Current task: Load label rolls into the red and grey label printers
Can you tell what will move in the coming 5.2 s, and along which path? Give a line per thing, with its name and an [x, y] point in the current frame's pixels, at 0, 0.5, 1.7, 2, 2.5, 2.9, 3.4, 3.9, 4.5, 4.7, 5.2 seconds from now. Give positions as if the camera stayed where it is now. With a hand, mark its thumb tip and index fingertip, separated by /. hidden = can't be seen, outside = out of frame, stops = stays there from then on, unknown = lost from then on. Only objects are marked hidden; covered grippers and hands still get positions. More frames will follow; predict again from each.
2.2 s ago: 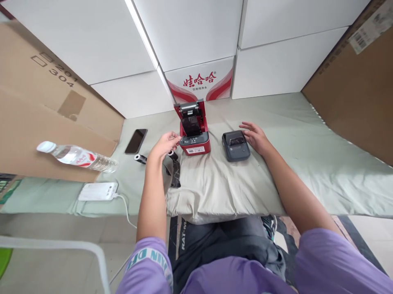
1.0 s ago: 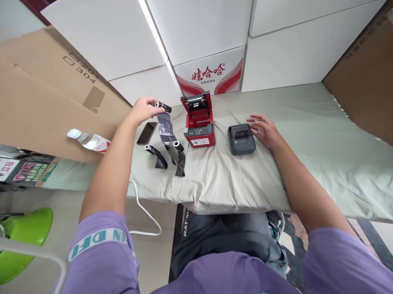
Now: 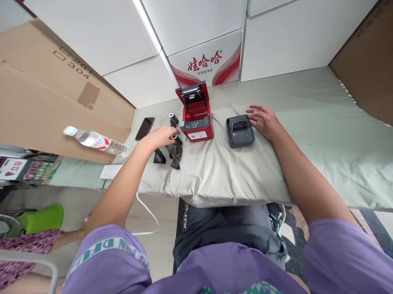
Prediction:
black label roll: [176, 137] [174, 106] [195, 121] [196, 121] hidden hidden hidden hidden hidden hidden hidden
left hand: [173, 141]/[178, 139] [176, 115]/[178, 105] [200, 115]/[202, 116] [197, 126]/[199, 124] [173, 89]/[177, 94] [188, 111]/[187, 102] [189, 111]/[187, 104] [226, 146]/[228, 127] [227, 148]/[227, 127] stops
right hand: [250, 113]/[252, 108] [251, 114]/[251, 107] [251, 113]/[251, 107] [250, 108]/[249, 103] [203, 75]/[200, 86] [202, 105]/[206, 103] [200, 108]/[204, 102] [252, 114]/[250, 113] [247, 117]/[248, 113] [248, 116]/[246, 114] [247, 110]/[240, 108]

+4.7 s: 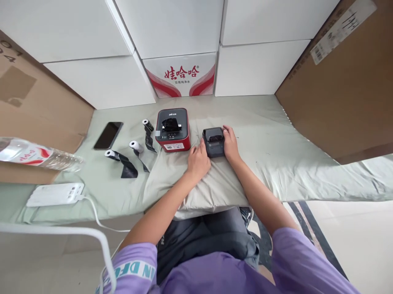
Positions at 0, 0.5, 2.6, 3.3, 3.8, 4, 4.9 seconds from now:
white label roll with dark tail: [135, 146] [135, 146] hidden [234, 137] [215, 133] [212, 130] [212, 134]
thin black label roll: hidden [213, 137] [129, 144] [158, 158] stops
right hand: [224, 129]/[221, 127] [223, 124]/[217, 121] [132, 147]/[127, 143] [230, 142]/[234, 131] [220, 137]/[217, 131] [217, 135]/[213, 130] [206, 114]/[205, 115]

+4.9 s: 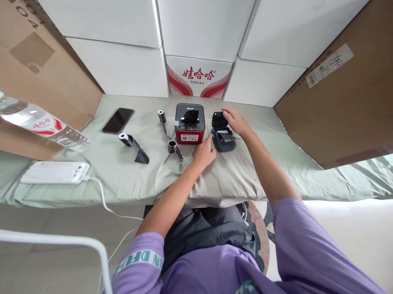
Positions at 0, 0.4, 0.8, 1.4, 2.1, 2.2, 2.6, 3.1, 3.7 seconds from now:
left hand: [212, 149]/[213, 134] [220, 152]/[229, 148] [213, 147]/[217, 132] [212, 145]/[219, 135] [193, 129]/[196, 127] [181, 123]/[180, 122] [182, 126]/[173, 123] [180, 126]/[173, 124] [187, 116]/[189, 114]
right hand: [223, 111]/[219, 114] [229, 126]/[226, 134] [226, 133]/[223, 123] [227, 136]/[222, 124] [232, 129]/[229, 124] stops

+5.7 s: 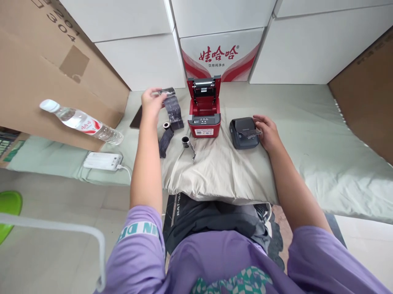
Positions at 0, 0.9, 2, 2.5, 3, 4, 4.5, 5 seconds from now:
black label roll with streaked tail: hidden [206, 102] [205, 112] [205, 114] hidden hidden hidden hidden
right hand: [253, 123]/[253, 118] [254, 123]/[254, 118] [253, 124]/[253, 118] [254, 124]/[252, 119] [254, 124]/[252, 119] [262, 115]/[255, 117] stops

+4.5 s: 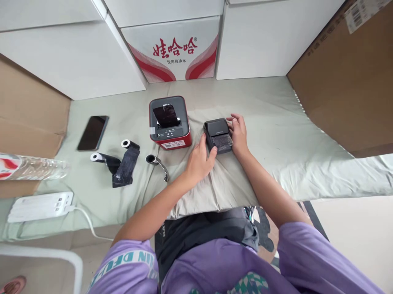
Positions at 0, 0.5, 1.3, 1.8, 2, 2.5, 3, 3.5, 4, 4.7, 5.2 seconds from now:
black label roll: [130, 145] [130, 145] [130, 145] [130, 145] [130, 145] [130, 145] [130, 145] [129, 146] [127, 141] [74, 133] [155, 114]
white label roll with dark tail: hidden [216, 129] hidden hidden hidden [191, 135] [141, 169] stops
left hand: [215, 149]/[207, 132] [209, 123]/[206, 109] unknown

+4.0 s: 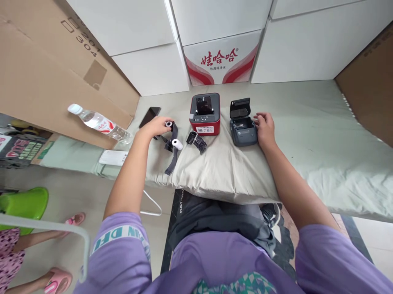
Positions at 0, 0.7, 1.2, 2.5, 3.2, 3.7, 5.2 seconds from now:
black label roll: [171, 126] [150, 109] [201, 97] [244, 119] [247, 120] [246, 128] hidden
left hand: [170, 130]/[174, 123] [154, 104]/[153, 97] [201, 102]/[202, 85] [238, 125]/[241, 117] [234, 127]/[243, 116] [236, 122]/[236, 103] [241, 126]/[240, 110]
right hand: [257, 114]/[256, 115] [256, 115]/[256, 116] [256, 116]/[255, 115] [250, 127]/[247, 118] [257, 121]/[253, 124] [256, 116]/[252, 109] [252, 122]/[252, 110]

